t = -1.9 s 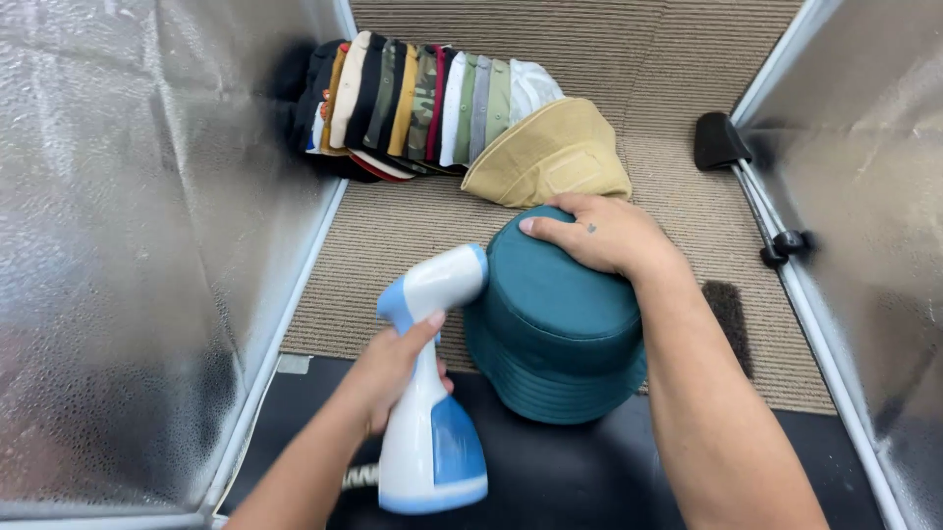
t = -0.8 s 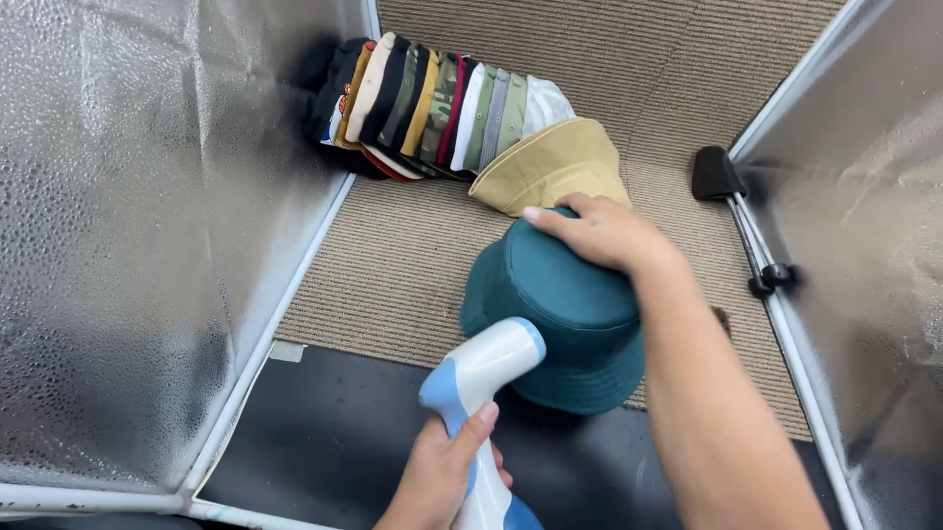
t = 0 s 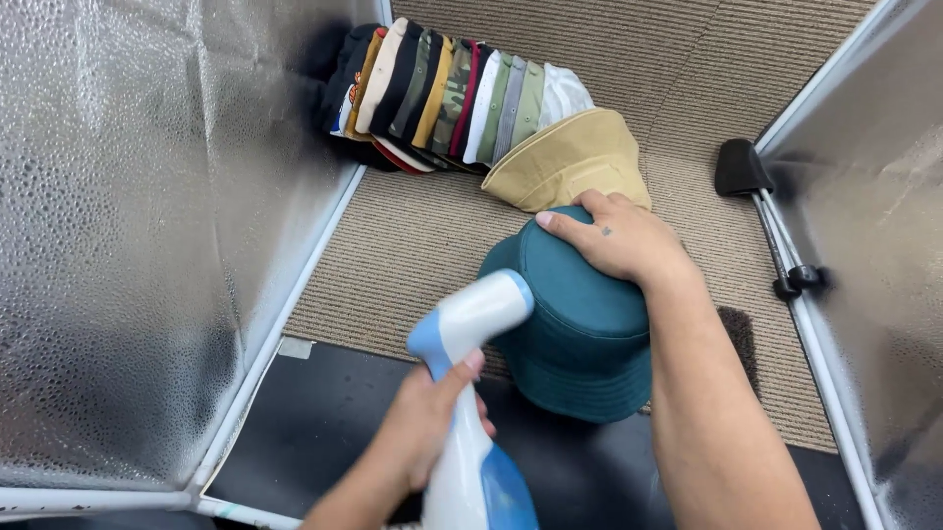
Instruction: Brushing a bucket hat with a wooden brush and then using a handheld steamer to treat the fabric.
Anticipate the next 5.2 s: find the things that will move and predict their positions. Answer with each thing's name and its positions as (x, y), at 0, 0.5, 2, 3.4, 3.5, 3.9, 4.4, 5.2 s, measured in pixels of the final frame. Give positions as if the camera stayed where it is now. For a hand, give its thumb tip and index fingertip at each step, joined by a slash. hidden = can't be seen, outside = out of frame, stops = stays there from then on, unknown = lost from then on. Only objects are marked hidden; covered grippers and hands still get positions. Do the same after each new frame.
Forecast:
white and blue handheld steamer: (466, 412) (487, 444) (401, 345) (426, 391) (433, 424) (409, 373) (438, 460) (445, 413)
left hand: (475, 354)/(474, 376) (500, 401)/(491, 401) (454, 298)/(441, 319) (455, 331)/(449, 346) (464, 379)/(460, 387) (443, 305)/(436, 328) (469, 406)/(461, 423) (466, 362)/(462, 373)
right hand: (540, 212)/(572, 212) (542, 209)/(571, 213) (532, 215)/(560, 212) (540, 215)/(554, 220) (540, 215)/(554, 221) (647, 243)/(689, 224) (658, 270)/(640, 238) (550, 210)/(553, 212)

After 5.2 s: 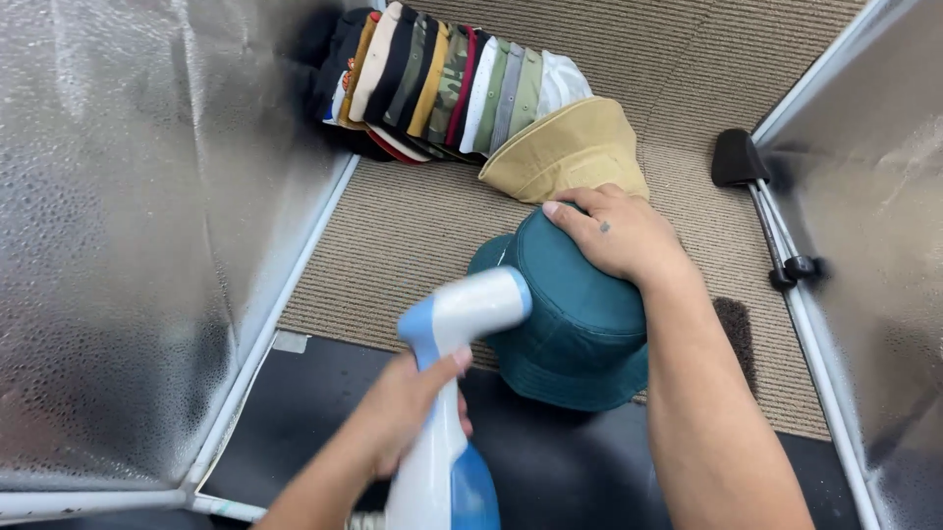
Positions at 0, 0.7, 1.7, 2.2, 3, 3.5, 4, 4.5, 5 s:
teal bucket hat: (567, 306) (564, 310) (565, 307) (564, 308) (574, 306) (592, 315) (584, 320) stops
white and blue handheld steamer: (443, 406) (418, 364) (450, 422) (427, 352) (416, 371) (451, 448) (455, 398) (477, 446) (465, 435)
left hand: (465, 355)/(461, 366) (452, 298)/(446, 324) (473, 392)/(464, 401) (452, 290)/(445, 305) (443, 305)/(435, 327) (472, 403)/(468, 408) (473, 328)/(470, 337) (495, 404)/(490, 410) (484, 392)/(476, 396)
right hand: (550, 201)/(552, 202) (543, 205)/(554, 202) (547, 205)/(551, 201) (550, 204)/(551, 201) (675, 239)/(707, 225) (615, 225)/(618, 218) (567, 221)/(588, 212) stops

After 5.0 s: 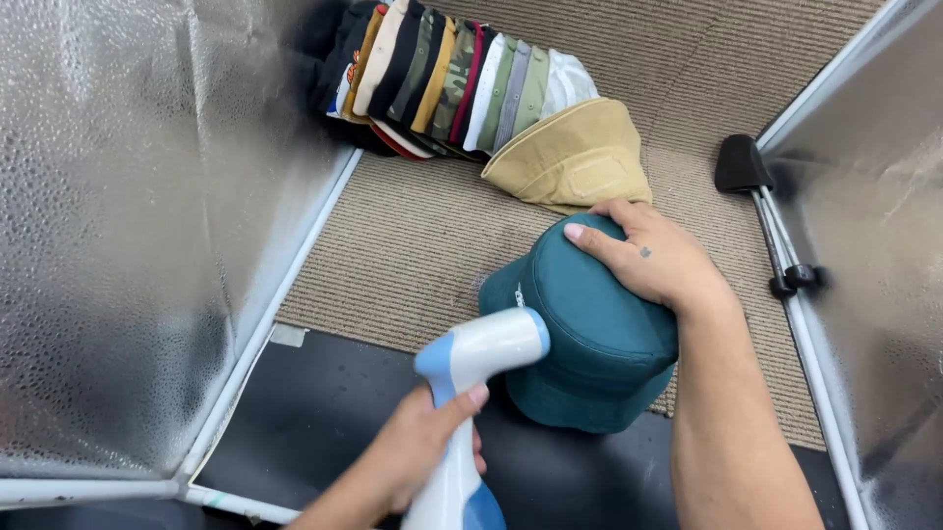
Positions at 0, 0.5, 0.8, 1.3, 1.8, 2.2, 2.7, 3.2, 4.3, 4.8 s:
teal bucket hat: (586, 324) (590, 326) (582, 322) (584, 325) (589, 325) (583, 324) (581, 323) (575, 320) (557, 311) (557, 317)
white and blue handheld steamer: (461, 433) (411, 379) (422, 317) (413, 367) (401, 427) (319, 212) (313, 196) stops
wooden bristle brush: (748, 343) (748, 343) (748, 343) (748, 343) (748, 343) (748, 343) (748, 343) (748, 343) (697, 244) (682, 269)
left hand: (481, 390)/(473, 394) (459, 332)/(449, 349) (470, 268)/(465, 288) (458, 315)/(450, 333) (451, 385)/(444, 380) (343, 186)/(293, 184) (338, 193)/(284, 192) (402, 336)/(385, 314) (481, 348)/(482, 341) (480, 357)/(478, 359)
right hand: (569, 227)/(590, 212) (572, 220)/(589, 217) (568, 219)/(586, 216) (575, 217)/(584, 215) (580, 214)/(585, 215) (588, 208)/(592, 211) (593, 206)/(592, 209) (720, 289)/(748, 278) (684, 271)/(715, 266) (683, 252)/(679, 284)

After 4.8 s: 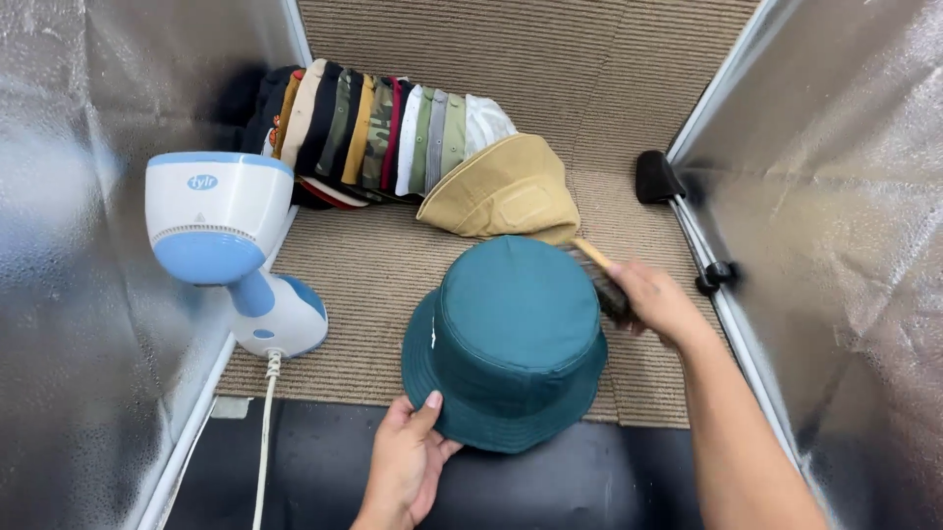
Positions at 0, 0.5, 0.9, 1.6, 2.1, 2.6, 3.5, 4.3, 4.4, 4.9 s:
teal bucket hat: (507, 342) (503, 334) (511, 341) (505, 334) (503, 324) (504, 323) (503, 325) (513, 328) (514, 327) (509, 321)
wooden bristle brush: (604, 283) (654, 323) (654, 323) (654, 323) (654, 323) (652, 317) (544, 323) (606, 276) (607, 329) (605, 361)
left hand: (435, 394)/(433, 396) (418, 279)/(412, 291) (435, 298)/(426, 313) (420, 380)/(414, 392) (432, 286)/(422, 299) (402, 277)/(398, 287) (508, 361)/(488, 328) (512, 357)/(485, 330) (515, 355)/(490, 328) (519, 353)/(491, 329)
right hand: (609, 265)/(612, 295) (598, 289)/(601, 295) (577, 296)/(572, 291) (592, 259)/(593, 263) (569, 289)/(570, 303) (600, 284)/(623, 266) (541, 357)/(534, 299) (615, 257)/(601, 249) (609, 304)/(595, 314) (603, 342)/(597, 316)

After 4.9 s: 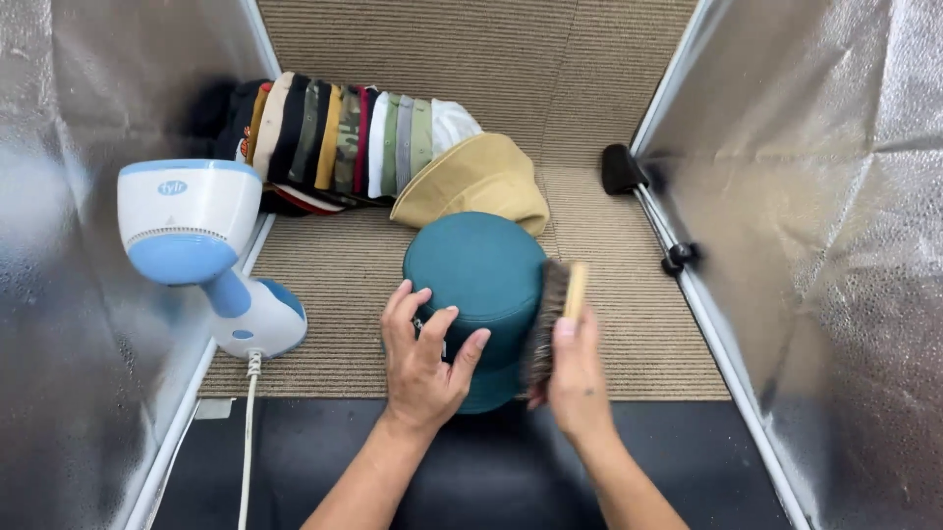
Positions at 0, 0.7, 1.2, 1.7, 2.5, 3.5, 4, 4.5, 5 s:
wooden bristle brush: (556, 330) (558, 285) (539, 335) (525, 355) (512, 344) (554, 315) (585, 244) (555, 322) (524, 355)
left hand: (482, 334)/(454, 313) (398, 253)/(381, 228) (447, 246)/(431, 228) (446, 245)/(432, 228) (442, 241)/(427, 214) (447, 243)/(425, 217) (436, 236)/(391, 212) (429, 224)/(410, 204) (426, 241)/(418, 225)
right hand: (563, 318)/(560, 297) (567, 281)/(569, 260) (546, 332)/(582, 302) (526, 341)/(545, 324) (511, 347)/(552, 314) (552, 298)/(558, 291) (603, 240)/(592, 231) (567, 327)/(588, 295) (523, 353)/(547, 336)

